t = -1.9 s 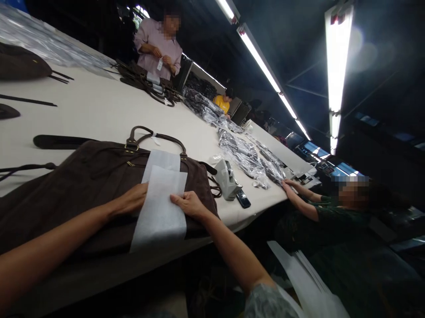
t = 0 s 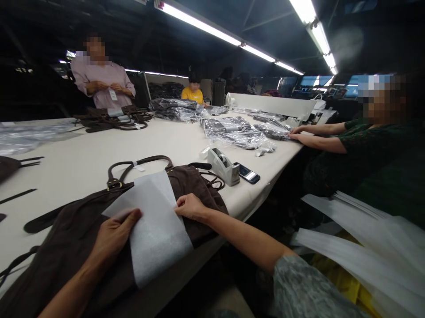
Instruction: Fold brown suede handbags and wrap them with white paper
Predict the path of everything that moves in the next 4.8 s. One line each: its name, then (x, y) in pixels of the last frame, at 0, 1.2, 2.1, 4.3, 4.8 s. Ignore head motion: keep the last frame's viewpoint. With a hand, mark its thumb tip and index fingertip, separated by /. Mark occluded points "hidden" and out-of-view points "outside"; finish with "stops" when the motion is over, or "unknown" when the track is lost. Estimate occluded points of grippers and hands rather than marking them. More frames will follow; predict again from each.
left hand: (143, 211)/(141, 217) (155, 201)/(145, 198) (172, 216)/(161, 200) unknown
right hand: (172, 214)/(175, 212) (178, 219)/(175, 223) (181, 223)/(180, 229) (231, 157)/(233, 161) (240, 174)/(243, 179)

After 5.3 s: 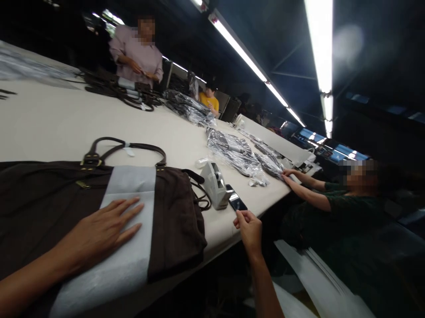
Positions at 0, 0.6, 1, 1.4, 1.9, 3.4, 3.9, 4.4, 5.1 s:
piece of clear tape: (232, 212) (145, 190) (144, 196) (145, 197) (145, 202) (147, 190) stops
piece of clear tape: hidden hidden hidden hidden hidden hidden (232, 193) (217, 198) (133, 194)
right hand: (235, 208)/(234, 216) (146, 180)/(143, 180) (148, 187)/(146, 186) (147, 191)/(152, 188) (144, 209)/(153, 211) (223, 181)/(223, 185) (235, 195)/(233, 200) (218, 197)/(214, 201) (135, 189)/(133, 187)

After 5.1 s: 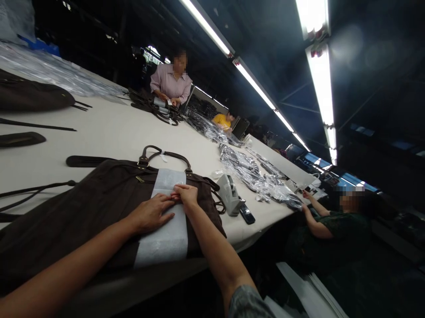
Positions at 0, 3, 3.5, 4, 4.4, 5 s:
piece of clear tape: hidden (244, 210) (198, 190) (175, 189) (160, 188) (161, 188)
right hand: (174, 188)/(173, 186) (244, 213)/(241, 217) (197, 195)/(194, 198) unknown

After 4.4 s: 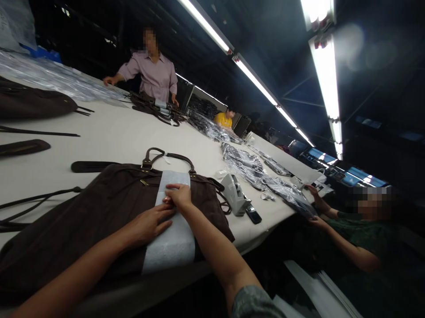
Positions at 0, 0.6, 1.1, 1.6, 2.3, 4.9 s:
brown suede handbag: (133, 219) (133, 219) (133, 219) (133, 219) (133, 219) (121, 215)
white paper strip: (173, 221) (173, 224) (172, 223) (175, 222) (178, 220) (133, 218)
left hand: (171, 221)/(177, 211) (173, 222)/(174, 216) (172, 224)/(173, 220) (174, 225)/(171, 216) unknown
right hand: (165, 192)/(166, 187) (163, 196)/(179, 186) (169, 207)/(165, 197) (172, 185)/(174, 176) (221, 231)/(222, 217) (219, 224)/(220, 216)

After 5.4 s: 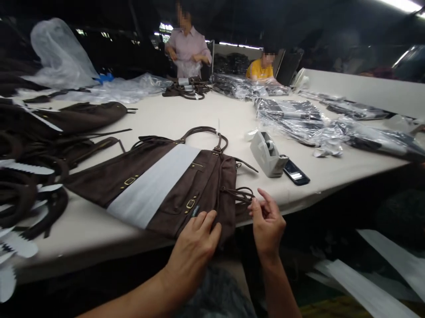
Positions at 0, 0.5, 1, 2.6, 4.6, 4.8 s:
brown suede handbag: (159, 184) (153, 186) (158, 183) (148, 175) (138, 174) (139, 174)
white paper strip: (156, 184) (151, 185) (152, 185) (149, 172) (139, 167) (140, 165)
left hand: (210, 234)/(220, 226) (220, 238)/(227, 231) (211, 244)/(224, 240) (175, 231)/(187, 220) (146, 255)/(164, 238) (154, 254)/(165, 236)
right hand: (252, 200)/(254, 191) (209, 186)/(217, 199) (212, 200)/(218, 212) (209, 166)/(211, 171) unknown

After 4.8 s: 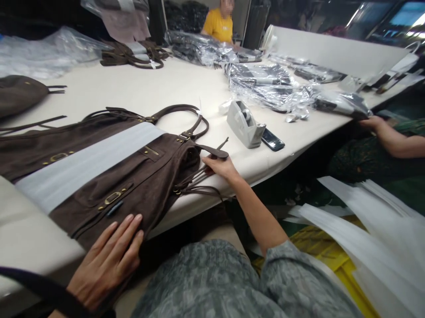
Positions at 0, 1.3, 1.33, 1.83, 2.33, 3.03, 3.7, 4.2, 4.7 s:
brown suede handbag: (96, 172) (106, 171) (108, 166) (123, 157) (120, 158) (131, 166) (119, 164) (118, 164) (139, 165)
white paper strip: (90, 162) (90, 159) (90, 157) (119, 155) (122, 156) (136, 165) (114, 158) (120, 155) (143, 158)
left hand: (139, 253)/(147, 232) (96, 248)/(117, 224) (98, 242)/(115, 219) (195, 165)/(197, 161) (189, 192)/(191, 194) (68, 201)/(74, 191) (30, 201)/(57, 193) (57, 170)/(75, 162) unknown
right hand: (203, 158)/(206, 163) (175, 199)/(168, 178) (176, 193)/(169, 176) (199, 138)/(183, 136) (150, 158)/(149, 148) (157, 148)/(158, 143) (75, 169)/(85, 163) unknown

